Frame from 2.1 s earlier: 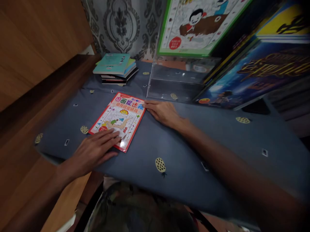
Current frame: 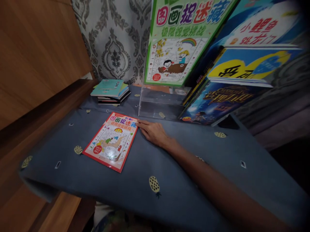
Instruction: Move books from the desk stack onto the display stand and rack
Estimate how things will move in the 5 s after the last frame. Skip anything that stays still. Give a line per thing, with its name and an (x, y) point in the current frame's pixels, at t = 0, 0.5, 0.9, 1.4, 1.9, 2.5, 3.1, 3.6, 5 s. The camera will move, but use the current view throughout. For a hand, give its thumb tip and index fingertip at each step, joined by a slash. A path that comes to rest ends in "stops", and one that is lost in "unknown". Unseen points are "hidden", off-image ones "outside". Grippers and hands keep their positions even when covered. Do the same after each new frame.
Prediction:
red-bordered picture puzzle book: (113, 139) (115, 140) (122, 149) (131, 144) (148, 128) (147, 135) (198, 50) (191, 41) (169, 72)
right hand: (140, 129)/(133, 124) (137, 131)/(135, 127) (125, 141)/(129, 130) (140, 118)/(132, 126) (166, 120)/(157, 103) (161, 142)/(159, 123) (225, 74)/(227, 48) (211, 57)/(214, 41) (175, 91)/(183, 75)

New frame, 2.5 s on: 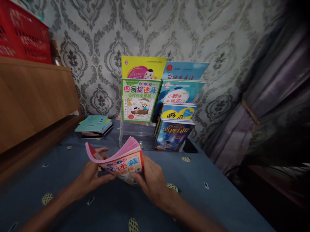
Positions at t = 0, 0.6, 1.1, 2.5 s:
red-bordered picture puzzle book: (124, 166) (138, 116) (141, 106) (138, 115)
left hand: (113, 173)/(111, 166) (127, 125)/(119, 106) (130, 109)/(123, 98) (124, 109)/(123, 108)
right hand: (132, 172)/(131, 154) (155, 126)/(155, 113) (154, 113)/(154, 105) (145, 127)/(148, 116)

